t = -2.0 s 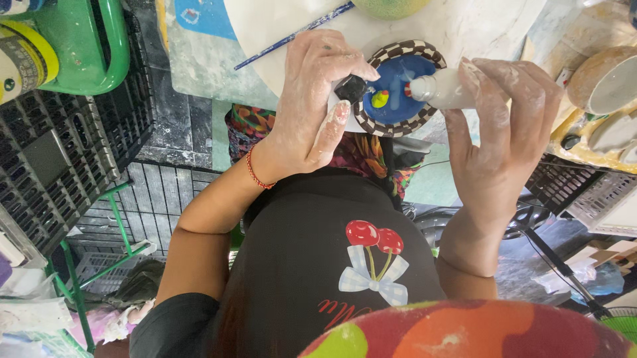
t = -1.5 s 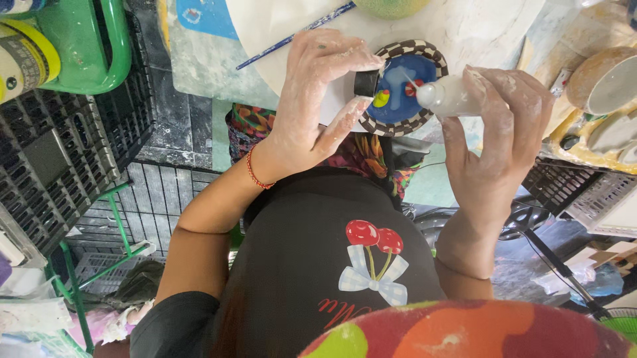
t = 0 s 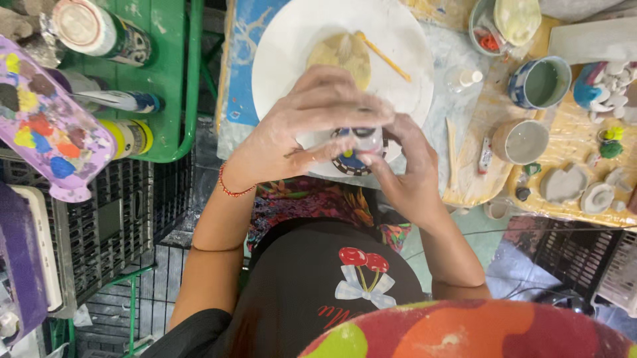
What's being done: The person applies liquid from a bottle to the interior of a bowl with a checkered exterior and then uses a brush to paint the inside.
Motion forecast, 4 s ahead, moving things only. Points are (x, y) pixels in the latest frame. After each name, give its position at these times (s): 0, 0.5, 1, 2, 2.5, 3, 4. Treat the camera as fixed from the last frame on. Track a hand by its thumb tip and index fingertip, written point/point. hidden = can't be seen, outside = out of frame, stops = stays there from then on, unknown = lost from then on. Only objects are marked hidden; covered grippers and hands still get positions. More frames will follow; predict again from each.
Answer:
small translucent white bottle: (367, 142) (289, 104) (269, 116) (237, 17) (263, 6) (263, 0) hidden
black bottle cap: (364, 130) (277, 92) (242, 99) outside outside outside hidden
left hand: (352, 149)/(373, 120) (310, 119)/(274, 19) (239, 112)/(263, 88) (267, 8)/outside outside outside (400, 213)/(418, 186)
right hand: (363, 155)/(376, 120) (305, 131)/(303, 84) (288, 136)/(269, 95) (420, 26)/outside unknown

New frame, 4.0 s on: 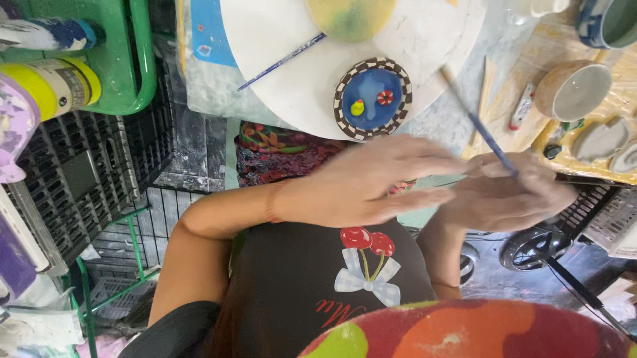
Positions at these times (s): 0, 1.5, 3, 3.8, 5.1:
checkered bowl with blue interior: (373, 98) (387, 131) (391, 138) (397, 126) (394, 124)
flat paintbrush with blue handle: (482, 129) (500, 197) (496, 214) (495, 212) (475, 223)
left hand: (438, 202)/(468, 165) (377, 184)/(364, 84) (375, 174)/(365, 127) (364, 138)/(362, 146) (386, 171)/(370, 106)
right hand: (506, 173)/(512, 158) (516, 183)/(563, 241) (528, 239)/(581, 272) (522, 217)/(569, 268) (542, 301)/(525, 247)

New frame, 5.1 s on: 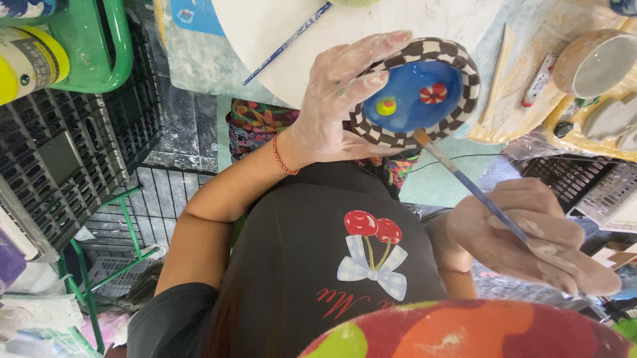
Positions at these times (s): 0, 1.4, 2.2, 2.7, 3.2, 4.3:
checkered bowl with blue interior: (413, 95) (429, 116) (420, 135) (407, 138) (401, 132) (391, 86)
flat paintbrush with blue handle: (490, 206) (509, 220) (504, 215) (514, 212) (502, 187) (487, 168)
left hand: (398, 150)/(391, 73) (407, 182)/(417, 45) (396, 190)/(425, 63) (388, 184)/(406, 57) (378, 189)/(406, 50) (353, 103)/(386, 48)
right hand: (559, 288)/(545, 232) (604, 324)/(563, 257) (587, 294)/outside (580, 267)/outside (546, 192)/(585, 238) (512, 162)/(556, 216)

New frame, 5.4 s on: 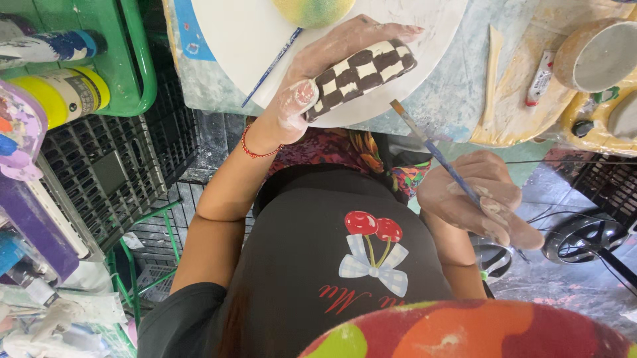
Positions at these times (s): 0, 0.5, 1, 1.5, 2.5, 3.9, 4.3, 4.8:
checkered bowl with blue interior: (359, 80) (362, 79) (365, 84) (366, 84) (374, 62) (396, 63) (392, 76) (396, 72)
flat paintbrush with blue handle: (456, 176) (453, 179) (449, 177) (450, 177) (460, 179) (469, 178) stops
left hand: (307, 85)/(397, 58) (311, 87)/(399, 56) (314, 95)/(399, 64) (313, 94)/(399, 63) (308, 60)/(357, 35) (391, 112)/(337, 60) (308, 78)/(409, 36) (306, 66)/(412, 30)
right hand: (496, 239)/(476, 192) (493, 241)/(470, 191) (487, 237)/(459, 185) (491, 237)/(465, 185) (503, 249)/(478, 198) (510, 248)/(504, 210) (501, 256)/(498, 215) (485, 210)/(490, 206)

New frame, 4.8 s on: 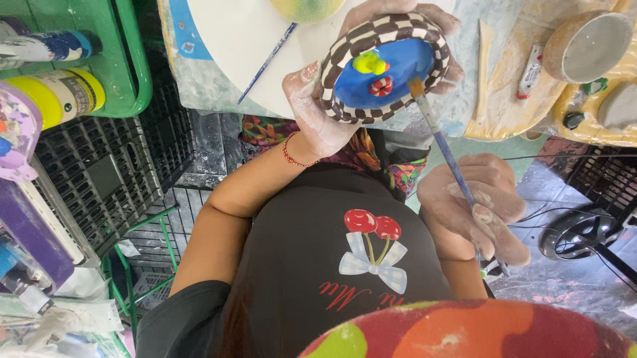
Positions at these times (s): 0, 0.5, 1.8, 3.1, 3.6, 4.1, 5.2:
flat paintbrush with blue handle: (457, 174) (457, 179) (430, 169) (436, 173) (410, 184) (446, 171) (446, 145)
left hand: (297, 65)/(398, 27) (291, 74)/(397, 36) (293, 58)/(398, 32) (294, 60)/(378, 31) (287, 56)/(400, 34) (304, 58)/(398, 26) (311, 72)/(347, 41)
right hand: (477, 202)/(482, 199) (472, 224)/(486, 211) (425, 216)/(452, 212) (425, 178)/(466, 208) (400, 176)/(437, 212) (440, 187)/(466, 205) (451, 194)/(475, 192)

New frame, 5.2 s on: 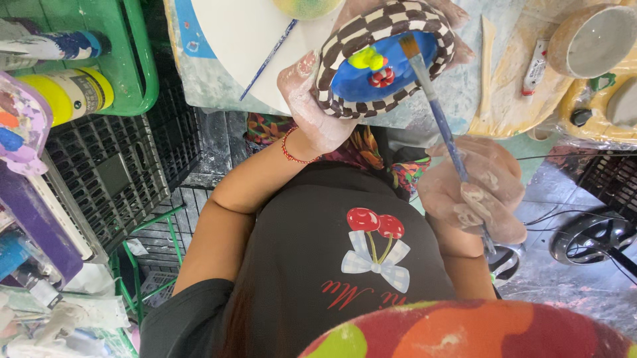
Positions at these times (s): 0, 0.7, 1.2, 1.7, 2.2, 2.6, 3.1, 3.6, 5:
checkered bowl with blue interior: (384, 60) (383, 61) (381, 61) (386, 68) (393, 70) (399, 71) (398, 70) (383, 63) (381, 65)
flat paintbrush with blue handle: (449, 142) (454, 149) (445, 168) (449, 167) (460, 150) (450, 153) (443, 154) (454, 163) (455, 171)
left hand: (315, 71)/(351, 40) (299, 70)/(352, 35) (296, 71)/(379, 21) (305, 92)/(407, 19) (337, 105)/(409, 26) (347, 103)/(410, 15) (348, 104)/(414, 10) (310, 90)/(378, 22) (304, 70)/(370, 15)
right hand: (453, 190)/(478, 189) (454, 185)/(468, 190) (425, 186)/(462, 198) (435, 171)/(467, 189) (464, 183)/(485, 186) (467, 195)/(485, 191) (460, 191)/(475, 182) (475, 189)/(485, 176) (478, 192)/(487, 188)

